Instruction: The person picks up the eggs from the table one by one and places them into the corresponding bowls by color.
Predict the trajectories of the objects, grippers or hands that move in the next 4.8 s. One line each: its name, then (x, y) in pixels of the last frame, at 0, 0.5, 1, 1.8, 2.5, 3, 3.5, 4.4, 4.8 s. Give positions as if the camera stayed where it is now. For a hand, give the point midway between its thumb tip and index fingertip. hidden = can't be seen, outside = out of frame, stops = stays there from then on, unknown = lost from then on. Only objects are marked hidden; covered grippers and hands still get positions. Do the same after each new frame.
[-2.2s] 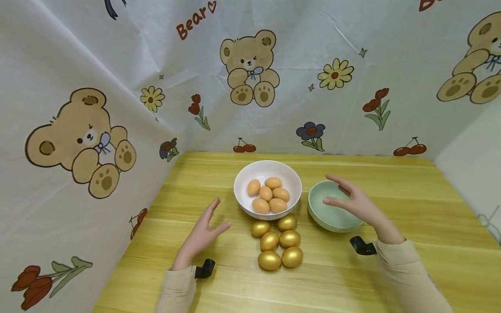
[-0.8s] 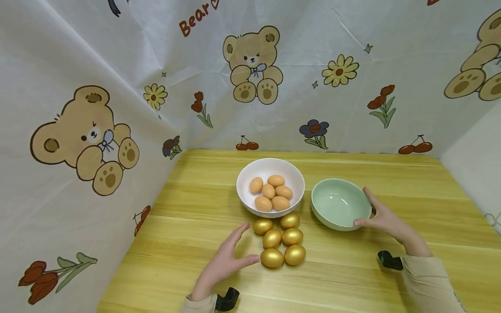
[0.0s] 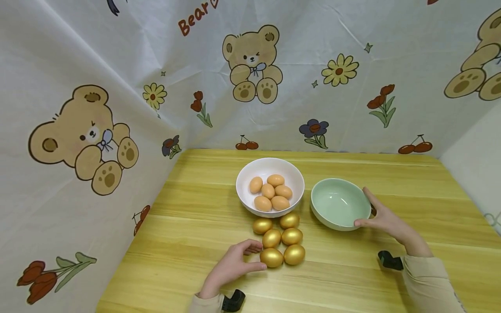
golden egg: (272, 257) (272, 259) (271, 262) (266, 261) (287, 235) (309, 215) (320, 194) (335, 195) (335, 202)
left hand: (268, 258) (271, 261) (272, 264) (270, 263) (289, 234) (311, 213) (325, 192) (340, 198) (338, 203)

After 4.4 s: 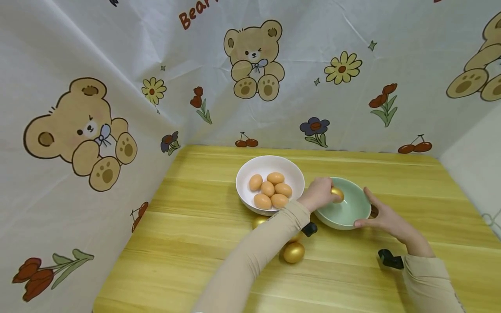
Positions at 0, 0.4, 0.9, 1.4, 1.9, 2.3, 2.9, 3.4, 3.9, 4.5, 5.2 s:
golden egg: (336, 194) (335, 200) (337, 202) stops
left hand: (341, 198) (339, 203) (340, 204) (340, 200) (328, 204) (304, 221) (271, 231) (277, 238) (277, 238) (277, 242) (275, 244)

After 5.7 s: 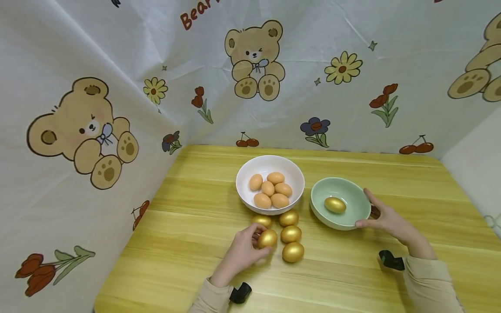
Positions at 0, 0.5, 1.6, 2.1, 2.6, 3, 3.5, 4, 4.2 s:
golden egg: (267, 239) (287, 227) (324, 198) (329, 199) (333, 199) (334, 202) (334, 206) stops
left hand: (274, 241) (292, 228) (331, 198) (335, 200) (339, 202) (339, 203) stops

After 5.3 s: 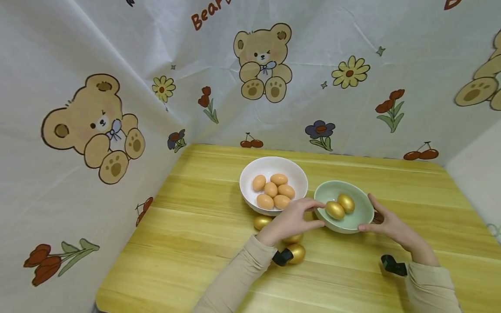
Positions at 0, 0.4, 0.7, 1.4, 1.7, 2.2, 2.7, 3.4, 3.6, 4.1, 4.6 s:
golden egg: (262, 223) (262, 223) (262, 223) (262, 223) (262, 223) (264, 223) (263, 224) (263, 228) (265, 232) (283, 237) (300, 224)
left hand: (329, 217) (304, 219) (280, 223) (261, 222) (262, 223) (265, 223) (266, 223) (268, 230) (269, 233) (287, 238) (304, 225)

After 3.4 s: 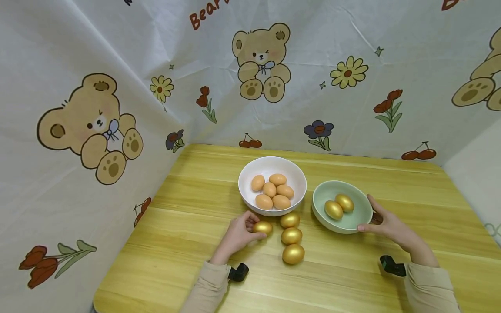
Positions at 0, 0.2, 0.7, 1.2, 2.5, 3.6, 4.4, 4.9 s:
golden egg: (262, 229) (264, 232) (281, 237) (298, 224) (333, 196) (334, 197) (332, 203) (331, 205)
left hand: (266, 230) (268, 234) (286, 238) (303, 225) (338, 196) (341, 195) (340, 200) (340, 199)

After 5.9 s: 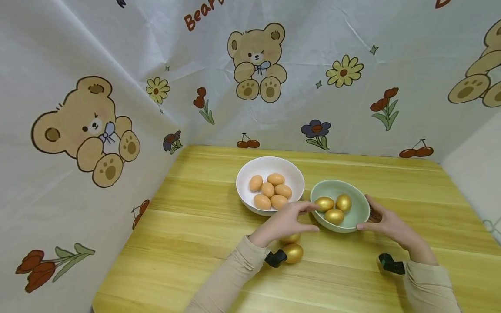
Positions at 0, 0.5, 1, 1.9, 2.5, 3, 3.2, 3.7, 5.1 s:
golden egg: (293, 253) (293, 253) (291, 253) (298, 262) (301, 266) (305, 259) (306, 247) (310, 219) (327, 206)
left hand: (324, 220) (302, 246) (303, 257) (309, 266) (313, 269) (316, 262) (318, 250) (322, 221) (338, 207)

